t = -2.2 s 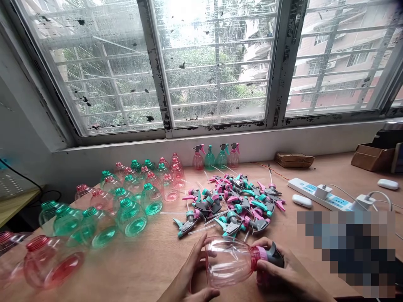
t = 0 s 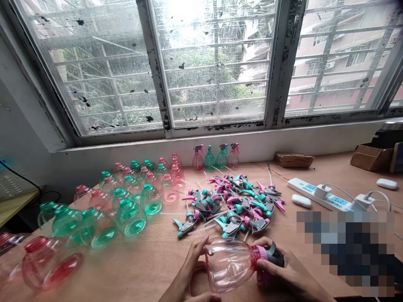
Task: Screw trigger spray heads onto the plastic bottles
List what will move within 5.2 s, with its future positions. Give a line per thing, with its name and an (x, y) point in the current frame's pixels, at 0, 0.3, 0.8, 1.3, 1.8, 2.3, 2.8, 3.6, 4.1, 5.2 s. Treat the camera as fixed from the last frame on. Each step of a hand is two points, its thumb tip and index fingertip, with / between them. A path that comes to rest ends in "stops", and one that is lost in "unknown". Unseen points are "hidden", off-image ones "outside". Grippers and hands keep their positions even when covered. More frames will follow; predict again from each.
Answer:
left hand: outside/(206, 238) (216, 300)/(204, 236) (215, 292)/(207, 239) (215, 293)/(206, 238) (216, 300)/(208, 240) (216, 301)/(208, 239) (212, 288)/(206, 240) (214, 290)/(207, 240) (214, 292)/(206, 237) (215, 296)/(206, 238)

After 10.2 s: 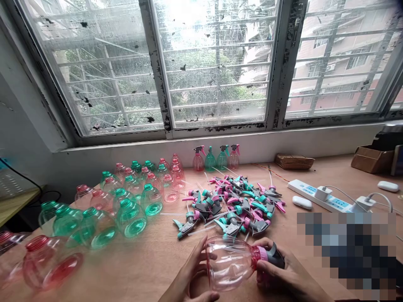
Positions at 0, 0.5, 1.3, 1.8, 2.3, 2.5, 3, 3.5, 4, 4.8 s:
left hand: (214, 298)/(205, 238) outside/(205, 238) outside/(202, 236) outside/(206, 238) outside/(205, 238) (214, 298)/(206, 239) outside/(206, 240) (214, 301)/(206, 237) (213, 301)/(204, 239) outside/(205, 237)

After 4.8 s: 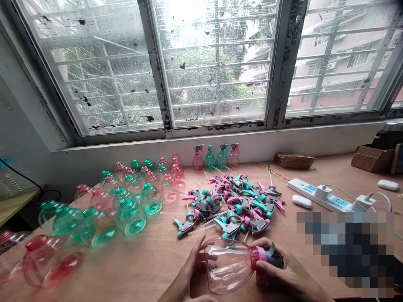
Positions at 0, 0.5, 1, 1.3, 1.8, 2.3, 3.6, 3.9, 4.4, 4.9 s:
left hand: outside/(205, 237) (213, 299)/(205, 240) outside/(206, 238) (214, 300)/(204, 238) (213, 298)/(204, 238) outside/(200, 233) (214, 294)/(205, 237) outside/(206, 236) (217, 300)/(204, 236) (213, 300)/(203, 236)

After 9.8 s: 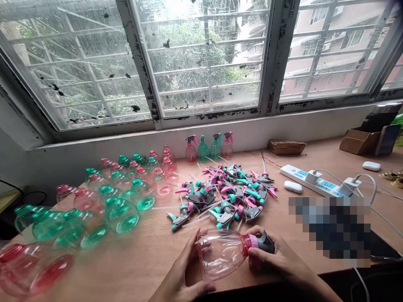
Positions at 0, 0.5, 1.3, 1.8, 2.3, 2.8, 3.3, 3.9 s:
translucent pink plastic bottle: (221, 254) (220, 252) (220, 256) (225, 258) (224, 257) (221, 255) (221, 255) (226, 269)
grey and pink trigger spray head: (263, 244) (262, 242) (262, 248) (267, 249) (266, 249) (265, 248) (264, 249) (269, 255)
left hand: (210, 289)/(200, 229) (208, 283)/(197, 228) (207, 276)/(199, 230) (210, 288)/(202, 231) (208, 286)/(201, 231) (202, 289)/(194, 229) (207, 296)/(196, 228) outside/(206, 239)
right hand: (248, 249)/(246, 242) (248, 247)/(245, 241) (248, 258)/(247, 254) (251, 256)/(251, 257) (251, 255)/(253, 259) (250, 259)/(248, 256) (251, 258)/(248, 259) (259, 263)/(252, 258)

